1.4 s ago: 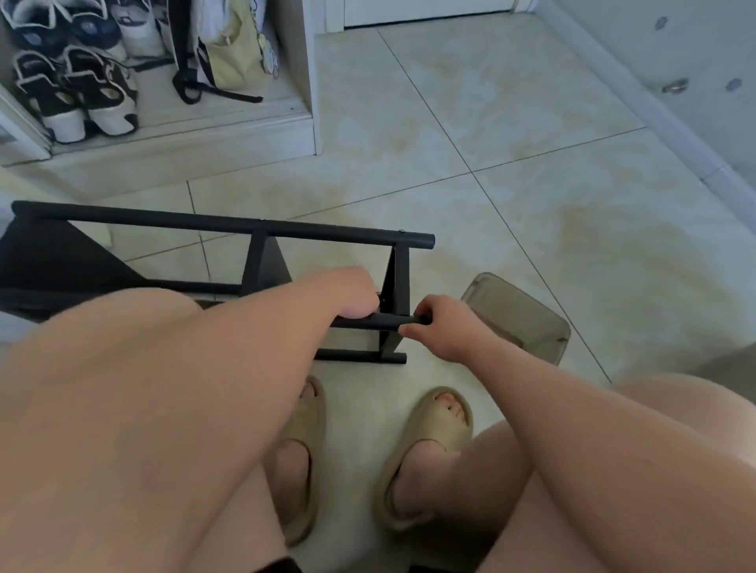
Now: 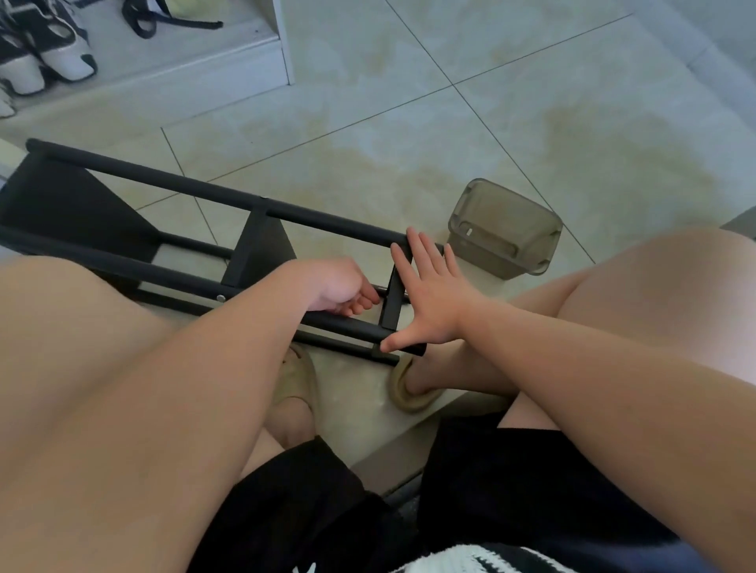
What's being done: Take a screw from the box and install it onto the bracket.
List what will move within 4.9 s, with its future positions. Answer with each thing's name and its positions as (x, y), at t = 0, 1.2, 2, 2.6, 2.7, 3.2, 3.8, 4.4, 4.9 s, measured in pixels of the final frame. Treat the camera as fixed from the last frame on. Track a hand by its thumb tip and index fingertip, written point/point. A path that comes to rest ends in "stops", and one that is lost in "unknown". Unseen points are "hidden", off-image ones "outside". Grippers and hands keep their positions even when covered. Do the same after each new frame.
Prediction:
black metal shelf rack: (236, 258) (253, 248) (251, 248) stops
left hand: (370, 300)/(370, 306) (370, 318)/(380, 317) (373, 316)/(384, 324) (373, 318)/(379, 326) stops

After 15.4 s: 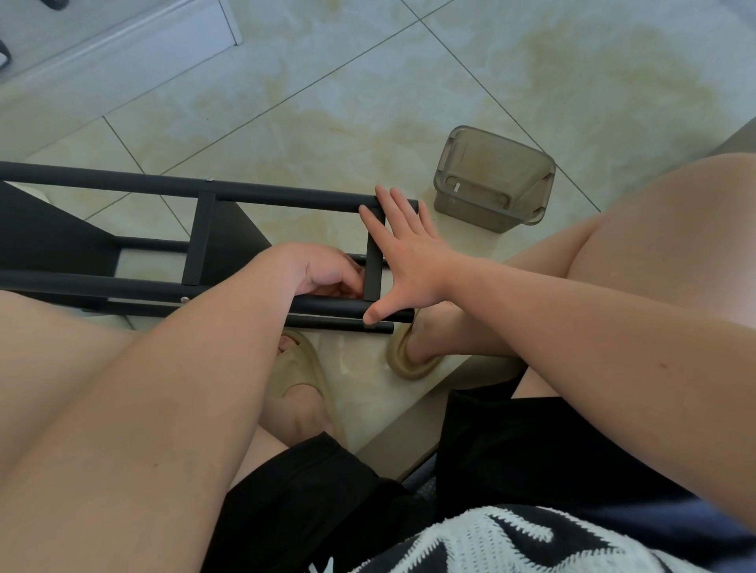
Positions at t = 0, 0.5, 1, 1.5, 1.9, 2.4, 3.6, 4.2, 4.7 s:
black metal shelf rack: (211, 246) (211, 245) (212, 245) (212, 245) (211, 245) (211, 245) (141, 141) (134, 126) (152, 171)
left hand: (361, 299)/(373, 300) (372, 298)/(374, 302) (360, 299)/(371, 296) (369, 303)/(374, 305) (358, 298)/(373, 292) (362, 299)/(375, 296) (243, 103)/(235, 113) (268, 63)/(251, 43) (412, 114)/(399, 106)
right hand: (359, 320)/(366, 202) (359, 319)/(366, 201) (359, 320)/(366, 201) (359, 320)/(366, 202) (359, 320)/(366, 202) (360, 319)/(365, 201) (321, 65)/(298, 50) (365, 73)/(354, 22) (491, 120)/(484, 101)

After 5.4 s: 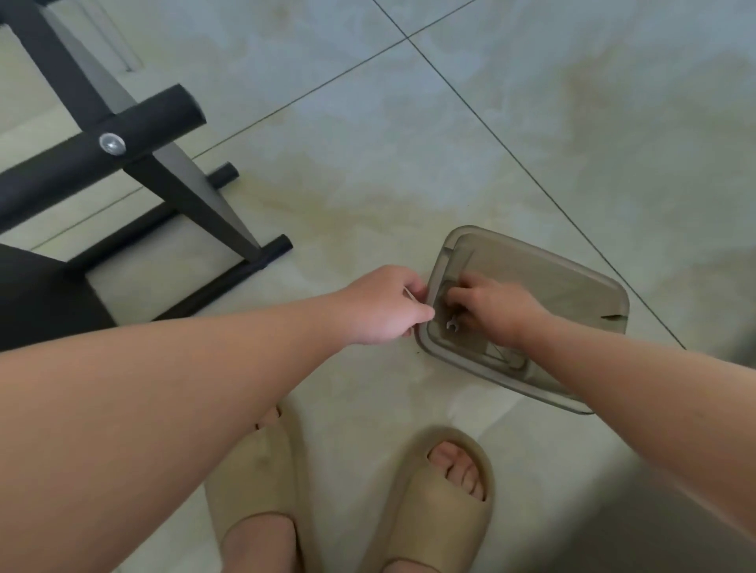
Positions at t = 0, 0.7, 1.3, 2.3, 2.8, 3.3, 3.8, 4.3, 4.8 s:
black metal shelf rack: (59, 219) (59, 219) (59, 219) outside outside outside outside outside outside
small silver wrench: (455, 319) (389, 360) hidden outside (4, 353) outside outside outside outside
left hand: (428, 309)/(427, 312) (421, 299)/(412, 268) unknown
right hand: (458, 314)/(451, 303) (489, 291)/(502, 293) unknown

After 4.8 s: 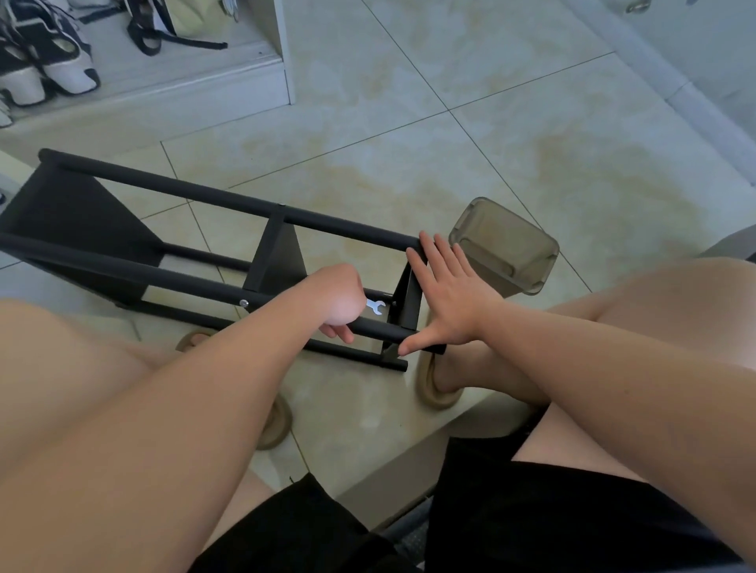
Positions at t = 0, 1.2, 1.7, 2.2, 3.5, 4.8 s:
black metal shelf rack: (242, 260) (260, 248) stops
small silver wrench: (372, 306) (393, 277) (392, 265) (391, 266) (391, 287) (389, 284)
left hand: (348, 299)/(355, 307) (396, 279)/(393, 271) (392, 265)/(394, 266) (390, 268)/(395, 269) (383, 277)/(389, 285) (390, 268)/(386, 267)
right hand: (393, 347)/(413, 244) (392, 322)/(404, 228) stops

